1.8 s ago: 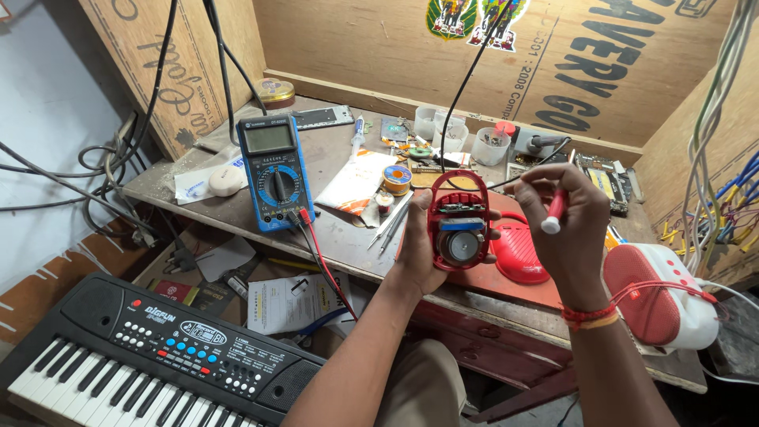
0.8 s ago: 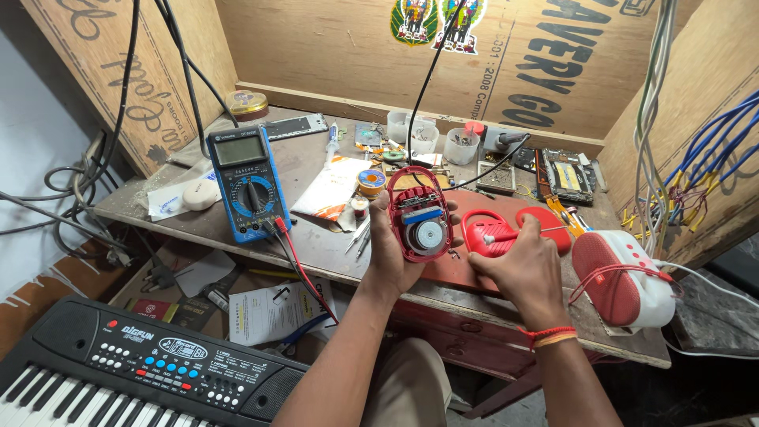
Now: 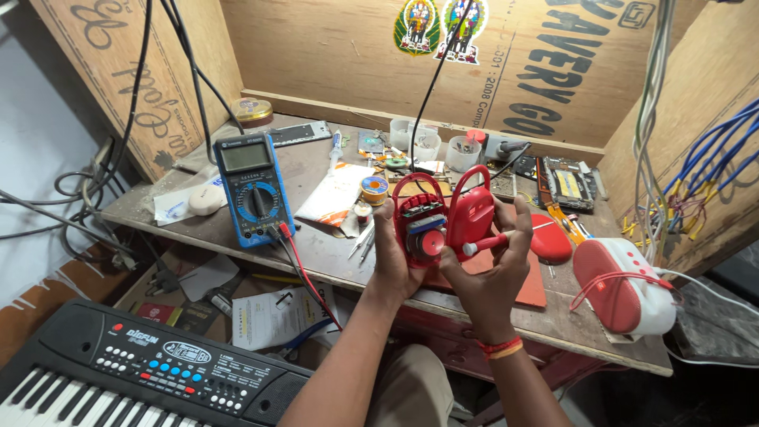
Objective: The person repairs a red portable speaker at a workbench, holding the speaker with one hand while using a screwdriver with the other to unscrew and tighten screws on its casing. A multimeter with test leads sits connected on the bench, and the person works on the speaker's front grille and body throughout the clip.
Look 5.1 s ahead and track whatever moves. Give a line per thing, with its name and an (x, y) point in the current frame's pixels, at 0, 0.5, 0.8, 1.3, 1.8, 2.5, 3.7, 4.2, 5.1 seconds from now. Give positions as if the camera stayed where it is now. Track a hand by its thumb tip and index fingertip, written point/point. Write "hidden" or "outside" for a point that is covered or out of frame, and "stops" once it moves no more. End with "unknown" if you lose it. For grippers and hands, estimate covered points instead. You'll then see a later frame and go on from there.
red portable speaker body: (421, 223) (415, 224) (411, 221) (412, 219) (411, 220) (416, 221) (431, 218) (426, 218) (452, 232)
red speaker back cover with loop: (472, 217) (450, 223) (434, 225) (434, 224) (433, 225) (432, 224) (446, 221) (443, 224) (455, 248)
red screwdriver with white cap: (495, 242) (475, 248) (461, 252) (460, 252) (459, 255) (457, 254) (471, 249) (467, 257) (501, 243)
left hand: (383, 197)/(429, 199) (389, 201)/(434, 200) (392, 203)/(434, 198) (397, 205)/(439, 203) (399, 205)/(438, 204) (402, 207)/(442, 205) (448, 225)/(452, 202) (434, 215)/(445, 204) (450, 238)/(464, 222)
right hand: (442, 249)/(518, 198) (425, 257)/(500, 200) (415, 264)/(482, 203) (414, 262)/(479, 203) (415, 263)/(465, 206) (415, 259)/(457, 207) (427, 251)/(468, 212) (428, 255)/(463, 213) (465, 238)/(462, 218)

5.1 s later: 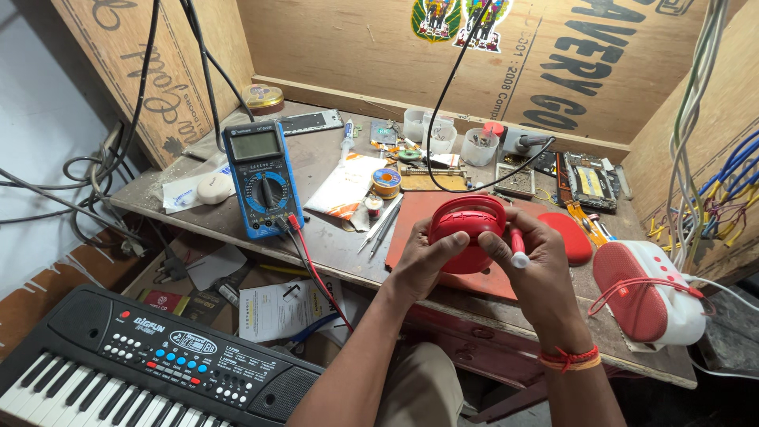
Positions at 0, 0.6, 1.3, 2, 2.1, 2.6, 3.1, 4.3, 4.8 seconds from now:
red portable speaker body: (465, 229) (468, 229) (452, 238) (451, 240) (451, 242) (439, 241) (416, 240) (446, 230) (446, 231)
red speaker back cover with loop: (470, 247) (473, 246) (452, 252) (449, 249) (450, 249) (438, 253) (419, 249) (443, 241) (441, 240)
red screwdriver with white cap: (517, 242) (515, 236) (482, 261) (474, 267) (473, 266) (476, 265) (456, 273) (484, 262) (482, 263)
left hand: (463, 235)/(478, 219) (466, 235)/(479, 219) (442, 213)/(436, 230) (411, 201)/(428, 231) (413, 200)/(425, 230) (399, 197)/(414, 232) (362, 201)/(400, 223) (408, 201)/(431, 214) (412, 199)/(420, 206)
right hand: (480, 235)/(477, 214) (482, 229)/(477, 216) (455, 248)/(467, 238) (440, 253)/(453, 228) (445, 250)/(454, 233) (443, 254)/(456, 229) (417, 267)/(441, 229) (448, 250)/(464, 239) (447, 249)/(465, 237)

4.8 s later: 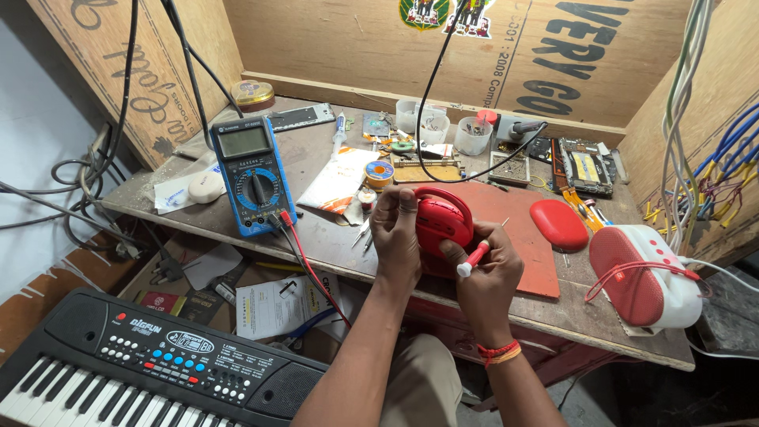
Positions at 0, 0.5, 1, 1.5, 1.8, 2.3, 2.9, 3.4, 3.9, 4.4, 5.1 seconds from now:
red speaker back cover with loop: (436, 231) (431, 232) (448, 228) (440, 232) (441, 233) (437, 235) (450, 232) (442, 233) (439, 231) (430, 216) (417, 212)
red screwdriver with white cap: (479, 253) (471, 255) (488, 252) (477, 254) (474, 255) (469, 255) (485, 250) (478, 249) (477, 252) (482, 258) (457, 265)
left hand: (406, 191)/(414, 197) (412, 195)/(417, 194) (436, 198)/(439, 180) (430, 198)/(433, 184) (440, 212)/(439, 193) (438, 211)/(425, 205) (454, 223)/(450, 198) (454, 225)/(447, 205) (434, 216)/(432, 198) (423, 201)/(410, 180) (417, 204)/(418, 177)
right hand: (443, 240)/(461, 228) (436, 241)/(454, 223) (454, 238)/(471, 225) (444, 242)/(466, 218) (443, 242)/(465, 221) (445, 246)/(459, 219) (456, 236)/(471, 214) (452, 238)/(466, 213) (439, 242)/(465, 213) (442, 238)/(469, 217) (436, 246)/(451, 218)

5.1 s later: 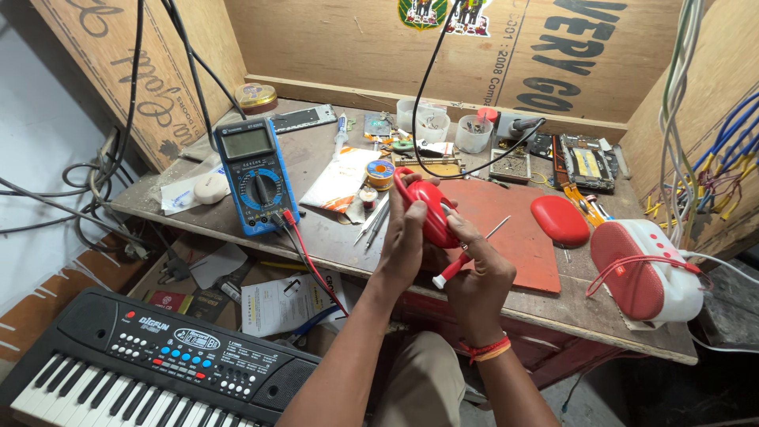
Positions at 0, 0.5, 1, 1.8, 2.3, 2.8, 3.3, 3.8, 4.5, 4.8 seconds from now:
red portable speaker body: (432, 211) (420, 213) (423, 210) (434, 214) (435, 214) (432, 216) (429, 217) (433, 222) (414, 214) (419, 214)
red screwdriver with white cap: (459, 262) (460, 248) (488, 258) (467, 246) (462, 247) (548, 228) (523, 224) (548, 225) (498, 233) (498, 238)
left hand: (419, 202)/(419, 176) (383, 198)/(426, 179) (371, 176)/(445, 180) (393, 182)/(450, 191) (401, 175)/(453, 190) (387, 178)/(455, 187) (378, 179)/(451, 187) (390, 181)/(459, 190) (365, 183)/(432, 182) (370, 184)/(436, 184)
right hand: (438, 243)/(453, 216) (411, 257)/(467, 198) (450, 242)/(490, 211) (423, 255)/(456, 196) (421, 253)/(449, 209) (529, 196)/(504, 196) (509, 197)/(494, 201) (535, 197)/(528, 209) (476, 247)/(478, 237) (468, 249)/(478, 241)

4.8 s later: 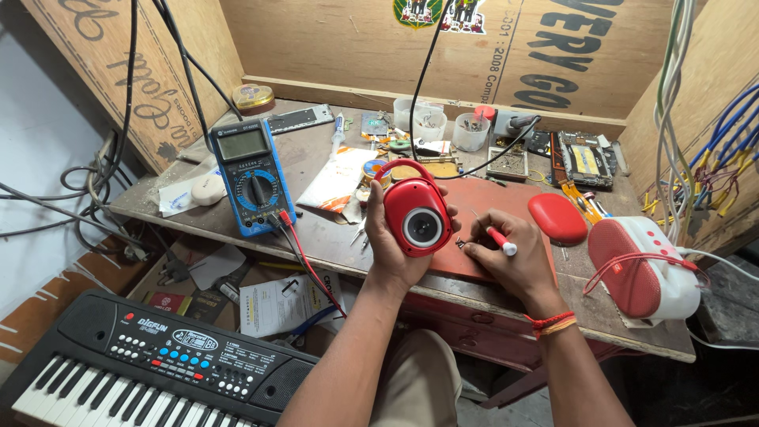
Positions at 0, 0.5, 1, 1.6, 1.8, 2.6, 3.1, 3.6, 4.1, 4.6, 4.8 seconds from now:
red portable speaker body: (416, 213) (419, 215) (433, 218) (429, 215) (432, 216) (433, 215) (423, 214) (425, 214) (426, 214) (432, 214) (433, 213)
red screwdriver with white cap: (497, 236) (495, 237) (517, 229) (514, 250) (512, 254) (504, 254) (530, 239) (530, 233) (524, 235) (518, 231) (509, 219)
tiny screw: (461, 244) (459, 242) (478, 227) (469, 237) (466, 237) hidden hidden (461, 232) (461, 231) (465, 234) hidden
left hand: (367, 183)/(434, 182) (368, 182)/(436, 184) (380, 181)/(454, 189) (376, 180)/(453, 195) (378, 179)/(450, 189) (380, 181)/(456, 192) (363, 179)/(444, 185) (368, 180)/(450, 189) (369, 181)/(445, 187) (381, 178)/(455, 192) (381, 177)/(454, 190)
right hand: (467, 247)/(477, 240) (465, 244)/(479, 233) (484, 228)/(494, 217) (473, 241)/(489, 233) (474, 239)/(489, 234) (464, 241)/(483, 229) (503, 219)/(499, 206) (498, 228)/(507, 227) (491, 230)/(501, 229) (481, 231)/(508, 214) (480, 228)/(543, 188)

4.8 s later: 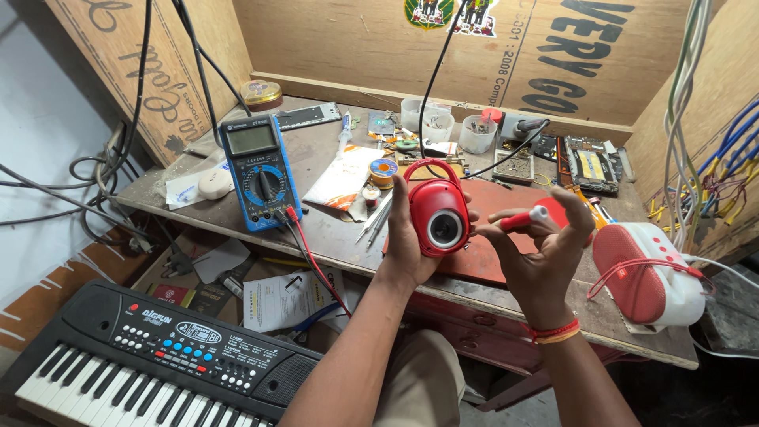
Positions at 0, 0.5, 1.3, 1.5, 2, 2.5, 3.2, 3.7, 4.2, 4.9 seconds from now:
red screwdriver with white cap: (514, 222) (483, 219) (482, 215) (490, 214) (484, 218) (487, 212) (486, 213) (503, 213) (497, 214) (550, 208)
left hand: (387, 176)/(459, 192) (383, 176)/(454, 187) (383, 174)/(453, 183) (385, 172)/(456, 185) (386, 174)/(452, 182) (386, 169)/(455, 183) (385, 174)/(457, 187) (389, 172)/(460, 190) (388, 175)/(460, 191) (371, 180)/(450, 181)
right hand: (484, 230)/(548, 192) (491, 225)/(498, 211) (477, 221)/(496, 221) (475, 219)/(504, 217) (480, 228)/(505, 223) (475, 227)/(500, 212) (486, 229)/(507, 217) (484, 212)/(521, 215) (487, 222)/(515, 220) (521, 198)/(526, 189)

